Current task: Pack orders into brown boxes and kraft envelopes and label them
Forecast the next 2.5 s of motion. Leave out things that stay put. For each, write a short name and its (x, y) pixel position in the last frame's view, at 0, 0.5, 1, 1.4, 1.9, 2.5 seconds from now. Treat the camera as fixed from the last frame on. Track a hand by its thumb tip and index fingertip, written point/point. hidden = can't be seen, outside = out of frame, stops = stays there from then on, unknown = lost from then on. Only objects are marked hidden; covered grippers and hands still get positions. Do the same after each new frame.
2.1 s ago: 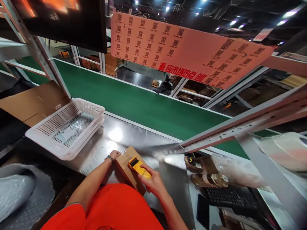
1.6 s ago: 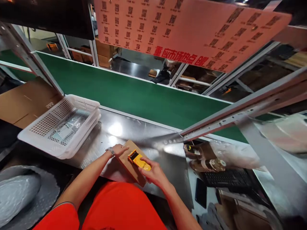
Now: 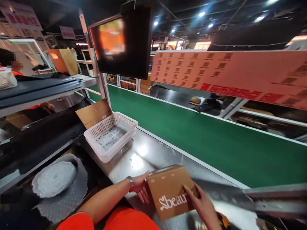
white shipping label: (109, 137) (109, 137) (108, 136) (122, 141) (158, 185) (178, 209)
left hand: (152, 171)/(155, 190) (116, 133)/(115, 135) (110, 136)/(108, 132) (122, 139)/(119, 140) (149, 169)/(142, 167) (185, 229)/(179, 220)
right hand: (185, 184)/(187, 182) (159, 182)/(170, 177) (165, 187)/(168, 178) (158, 170)/(158, 168) (166, 189)/(167, 195) outside

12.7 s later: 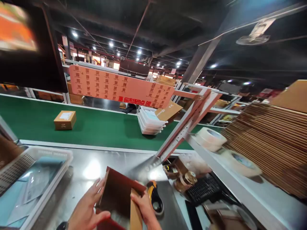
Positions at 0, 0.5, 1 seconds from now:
left hand: (109, 213)/(111, 188) (113, 204)/(103, 185) unknown
right hand: (132, 194)/(133, 183) (132, 187)/(133, 189) (136, 198)/(134, 194)

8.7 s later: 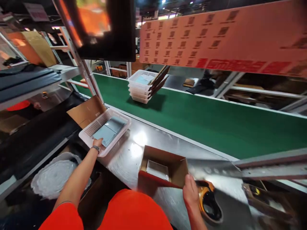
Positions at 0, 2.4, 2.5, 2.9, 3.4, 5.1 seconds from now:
brown cardboard box with red sides: (163, 169) hidden hidden hidden hidden (157, 171)
small white and tan cosmetic item: (97, 145) (97, 145) (97, 144) (97, 142) (168, 165) hidden

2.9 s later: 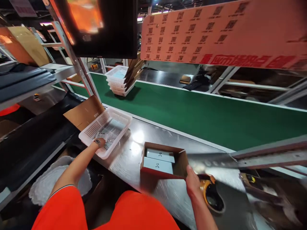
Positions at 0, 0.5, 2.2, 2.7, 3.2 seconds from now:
yellow tape dispenser: (212, 193) (212, 193) (212, 193) (211, 193) (188, 173)
small white and tan cosmetic item: (98, 144) (183, 167) hidden hidden hidden
left hand: (111, 143)/(108, 142) (168, 150)/(168, 146) (152, 158)/(150, 153) (155, 156)/(154, 153) (158, 155)/(157, 157)

